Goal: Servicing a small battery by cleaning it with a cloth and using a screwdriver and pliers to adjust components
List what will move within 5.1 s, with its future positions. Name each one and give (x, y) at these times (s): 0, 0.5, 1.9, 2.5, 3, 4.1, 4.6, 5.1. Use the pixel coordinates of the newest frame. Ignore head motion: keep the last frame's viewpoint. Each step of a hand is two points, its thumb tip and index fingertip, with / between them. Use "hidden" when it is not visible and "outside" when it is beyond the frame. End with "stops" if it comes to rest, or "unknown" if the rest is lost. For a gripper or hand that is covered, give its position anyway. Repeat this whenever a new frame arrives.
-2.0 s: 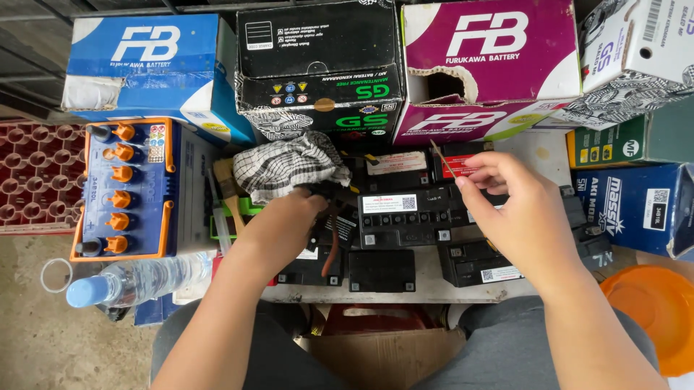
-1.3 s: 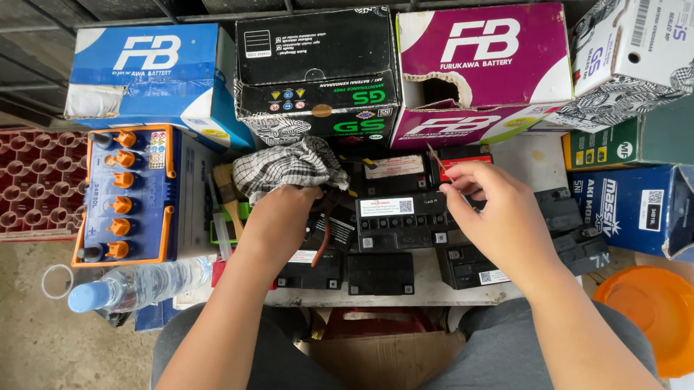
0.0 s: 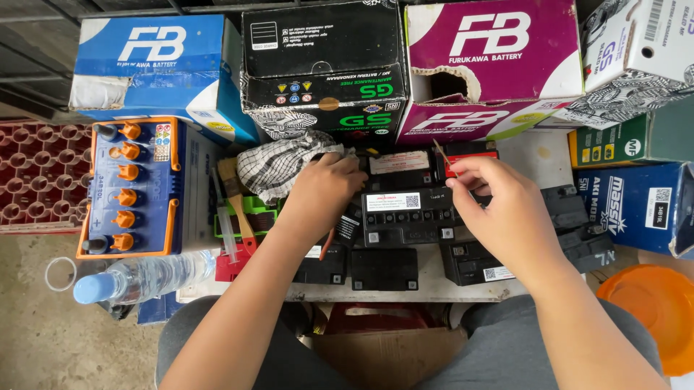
yellow and black handled pliers: (349, 158) (353, 139) (437, 223) (412, 206) (426, 199) (425, 205) (409, 207) (402, 210)
left hand: (351, 182)/(358, 183) (346, 172)/(350, 153) (417, 236)/(431, 229) (410, 238)/(381, 186) (385, 254)/(375, 156) (379, 260)/(380, 176) stops
right hand: (455, 186)/(451, 170) (464, 178)/(466, 159) (449, 211)/(465, 169) (420, 256)/(457, 143) (434, 230)/(454, 152) (423, 239)/(445, 148) (413, 242)/(425, 155) (410, 245)/(420, 155)

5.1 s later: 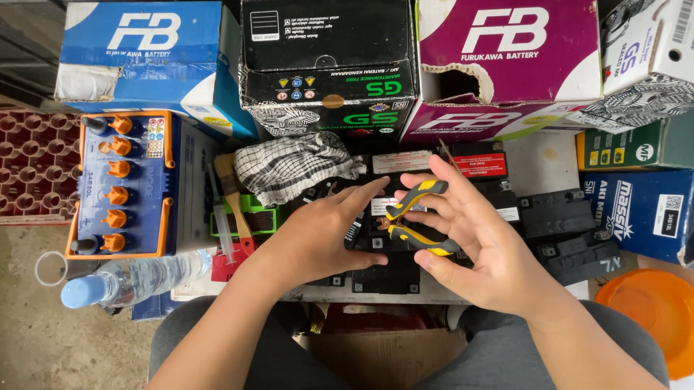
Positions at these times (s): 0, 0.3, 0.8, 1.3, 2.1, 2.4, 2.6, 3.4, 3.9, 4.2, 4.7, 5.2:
yellow and black handled pliers: (412, 218) (408, 221) (410, 223) (414, 218) (409, 227) (414, 222) (419, 215) (430, 212) (430, 213) (428, 217) (415, 223) (415, 221)
left hand: (384, 264)/(385, 177) (382, 264)/(383, 178) (382, 264)/(385, 180) (378, 269)/(382, 175) (362, 235)/(371, 223) (363, 234)/(367, 215) (364, 234)/(367, 217) (364, 233)/(365, 220) stops
right hand: (419, 255)/(434, 162) (418, 260)/(431, 168) (413, 265)/(425, 193) (418, 252)/(438, 183) (409, 272)/(431, 203) (416, 259)/(432, 191) (419, 239)/(429, 185) (440, 211)/(441, 183) (437, 215)/(435, 194) (435, 219)/(438, 182) (420, 227)/(417, 200) (420, 224)/(422, 198)

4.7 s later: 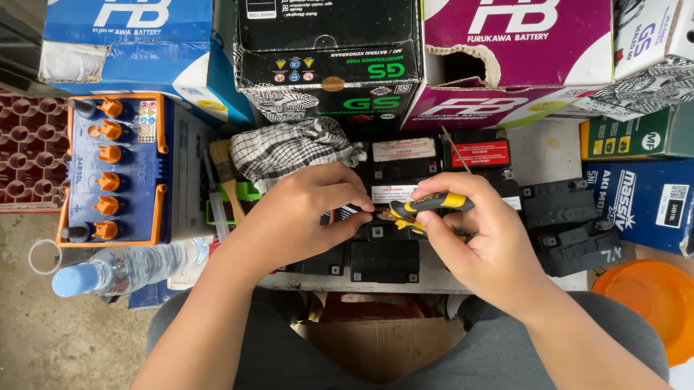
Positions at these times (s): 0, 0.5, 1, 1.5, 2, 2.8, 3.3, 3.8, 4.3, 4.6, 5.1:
yellow and black handled pliers: (420, 212) (420, 211) (424, 209) (426, 207) (439, 202) (443, 198) stops
left hand: (364, 219)/(370, 210) (365, 217)/(368, 210) (365, 217)/(368, 210) (373, 216)/(375, 209) (370, 209)/(375, 208) (377, 207)/(374, 211) (316, 187)/(322, 179) (330, 211)/(333, 212) (341, 214)/(334, 221) stops
right hand: (425, 217)/(422, 188) (424, 213)/(427, 187) (427, 209)/(431, 185) (430, 208)/(436, 184) (445, 200)/(453, 175) (448, 198)/(458, 174) stops

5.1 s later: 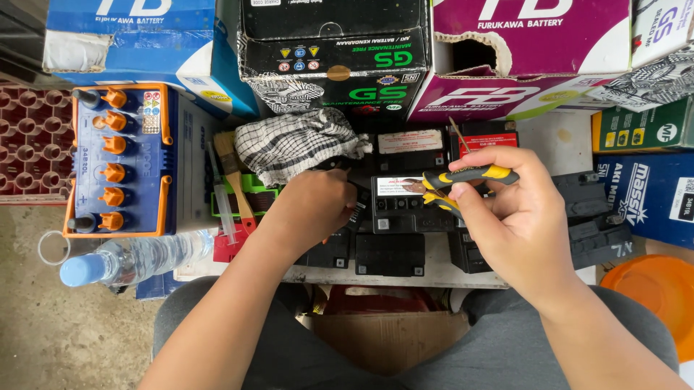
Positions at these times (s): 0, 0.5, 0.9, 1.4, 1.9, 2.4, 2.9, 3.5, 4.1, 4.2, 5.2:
left hand: (341, 204)/(342, 212) (350, 242)/(350, 251) (329, 233)/(329, 241) (292, 233)/(290, 242) (290, 235)/(303, 232) (281, 239)/(300, 231) (294, 233)/(305, 244) (424, 220)/(424, 187) (418, 232)/(420, 182) (419, 232)/(421, 183) (386, 221)/(399, 179)
right hand: (459, 189)/(468, 166) (460, 187)/(469, 166) (460, 187)/(468, 166) (457, 186)/(466, 164) (453, 187)/(461, 165) (452, 187)/(460, 166) (453, 184)/(469, 158) (454, 192)/(461, 168) (454, 235)/(465, 132) (457, 235)/(466, 135) (443, 234)/(450, 140)

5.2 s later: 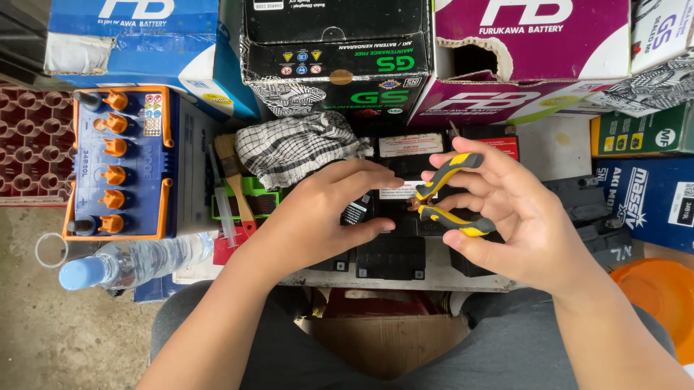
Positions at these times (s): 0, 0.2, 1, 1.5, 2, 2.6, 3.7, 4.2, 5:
yellow and black handled pliers: (442, 198) (438, 200) (442, 188) (441, 203) (439, 209) (435, 215) (457, 199) stops
left hand: (389, 225)/(403, 182) (389, 225)/(395, 200) (390, 225)/(396, 207) (389, 225)/(394, 208) (389, 226)/(394, 208) (389, 226)/(395, 206) (392, 225)/(414, 206) (395, 220)/(408, 206) (399, 206)/(401, 202)
right hand: (447, 238)/(454, 144) (444, 238)/(450, 144) (453, 209)/(451, 138) (453, 243)/(445, 157) (449, 253)/(439, 165) (438, 260)/(435, 174) (460, 243)/(467, 152) (456, 240)/(464, 151) (454, 236)/(463, 148)

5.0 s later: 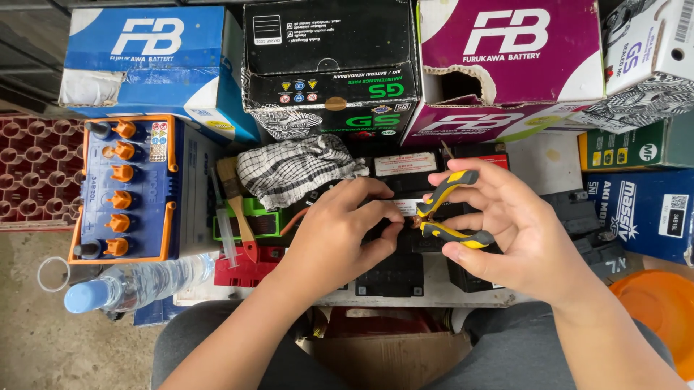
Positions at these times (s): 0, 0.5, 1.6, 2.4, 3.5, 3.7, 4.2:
left hand: (393, 222)/(395, 218) (393, 226)/(396, 218) (392, 231)/(399, 222) (398, 227)/(397, 225) (389, 242)/(389, 228) stops

